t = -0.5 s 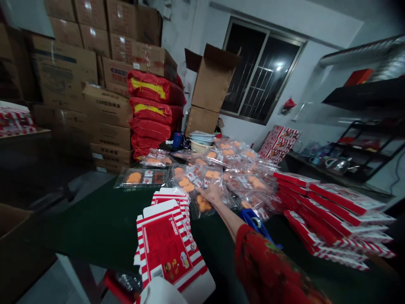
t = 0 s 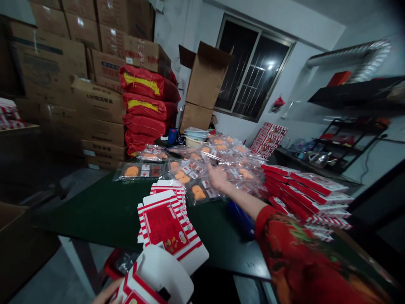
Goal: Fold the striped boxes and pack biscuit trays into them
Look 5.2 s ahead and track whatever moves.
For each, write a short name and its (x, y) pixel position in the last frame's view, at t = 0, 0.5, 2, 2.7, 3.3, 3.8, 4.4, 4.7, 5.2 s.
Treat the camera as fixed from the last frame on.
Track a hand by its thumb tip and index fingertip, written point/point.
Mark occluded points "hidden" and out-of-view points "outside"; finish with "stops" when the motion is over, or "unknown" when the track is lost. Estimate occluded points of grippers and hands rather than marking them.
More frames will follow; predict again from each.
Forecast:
clear wrapped biscuit tray: (216, 173) (208, 208) (282, 276) outside (228, 260) (199, 284) hidden hidden hidden
right hand: (208, 178)/(209, 172) (198, 183)/(198, 181) (282, 240)/(270, 230) (265, 273)/(251, 278) (234, 249)/(228, 231) outside outside/(183, 302) outside outside

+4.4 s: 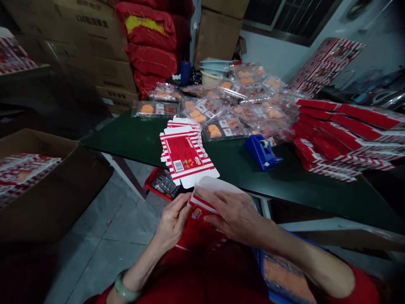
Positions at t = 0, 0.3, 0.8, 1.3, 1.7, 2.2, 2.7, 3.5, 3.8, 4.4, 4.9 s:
red and white striped box: (202, 218) (202, 220) (204, 221) (205, 219) (204, 208) (212, 218) (213, 213) (221, 217) (229, 227) (222, 216) (222, 218)
left hand: (190, 205)/(197, 195) (193, 213)/(191, 189) (194, 213)/(189, 191) (199, 216)/(195, 194) (188, 199)/(179, 187) (188, 199)/(190, 197) (194, 196)/(198, 194) (206, 210)/(221, 207) (211, 226)/(230, 223) (204, 215)/(217, 209) (204, 216)/(214, 212)
right hand: (206, 218)/(195, 192) (206, 214)/(191, 196) (212, 214)/(191, 205) (208, 213)/(193, 209) (244, 196)/(239, 182) (241, 205)/(230, 203) (236, 201)/(229, 198) (239, 201)/(223, 198) (224, 215)/(220, 210) (232, 223)/(223, 213) (229, 229)/(230, 225)

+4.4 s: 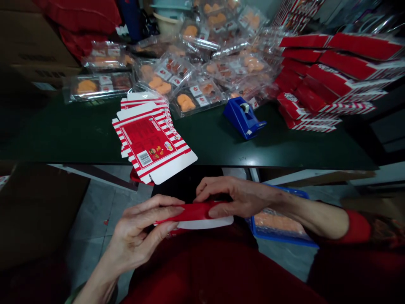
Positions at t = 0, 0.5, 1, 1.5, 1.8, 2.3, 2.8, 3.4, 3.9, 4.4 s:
red and white striped box: (196, 217) (198, 217) (198, 222) (200, 220) (206, 209) (199, 214) (186, 212) (189, 192) (191, 197) (196, 209)
left hand: (174, 222)/(187, 214) (175, 222)/(185, 216) (176, 214)/(193, 208) (173, 225)/(193, 209) (173, 217)/(193, 204) (178, 217)/(192, 208) (182, 199)/(183, 198) (179, 192)/(180, 184) (177, 195)/(177, 188) (184, 196)/(180, 188)
right hand: (208, 223)/(198, 211) (207, 227)/(210, 219) (214, 208)/(201, 212) (219, 218)/(198, 198) (215, 209)/(221, 180) (212, 210)/(212, 206) (210, 190)/(210, 191) (256, 113)/(258, 116) (257, 113)/(254, 115) (253, 126)/(250, 128)

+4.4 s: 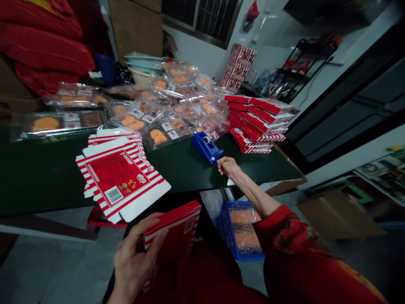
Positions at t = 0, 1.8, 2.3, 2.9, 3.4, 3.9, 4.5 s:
red and white striped box: (173, 239) (231, 243) (283, 98) (272, 100) stops
red and white striped box: (123, 178) (123, 178) (123, 178) (123, 178) (130, 186) (149, 240) (175, 229)
left hand: (161, 229)/(156, 220) outside/(257, 294) unknown
right hand: (218, 155)/(216, 156) (267, 236)/(266, 264) (306, 100)/(310, 101) (200, 134)/(198, 136) (107, 165)/(118, 157) (141, 234)/(131, 230) (183, 217)/(194, 186)

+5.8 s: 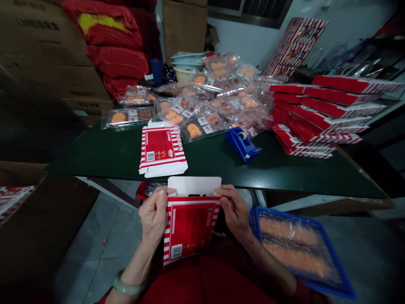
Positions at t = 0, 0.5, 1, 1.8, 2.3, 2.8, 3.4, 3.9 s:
red and white striped box: (191, 221) (185, 205) (187, 201) (188, 196) (191, 200) (196, 197) (194, 204) (195, 207)
left hand: (165, 192)/(173, 193) (168, 199)/(176, 199) (190, 199)/(194, 190) (185, 200)/(194, 193) (188, 198)/(190, 195) (185, 195)/(190, 192) (182, 199)/(186, 195) (180, 193)/(181, 189)
right hand: (220, 197)/(215, 196) (224, 195)/(212, 193) (211, 197)/(216, 194) (215, 196)/(205, 195) (210, 201)/(201, 190) (255, 143)/(256, 145) (257, 141)/(260, 144) (253, 150)/(251, 155)

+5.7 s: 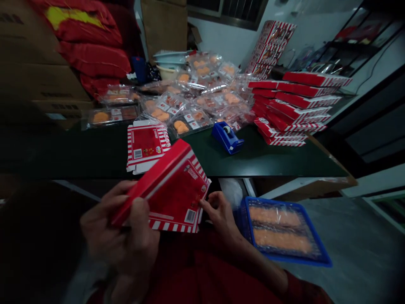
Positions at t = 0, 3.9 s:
red and white striped box: (170, 190) (182, 198)
left hand: (142, 199)/(132, 194) (164, 188)/(162, 185)
right hand: (198, 199)/(208, 201) (226, 183)/(230, 184)

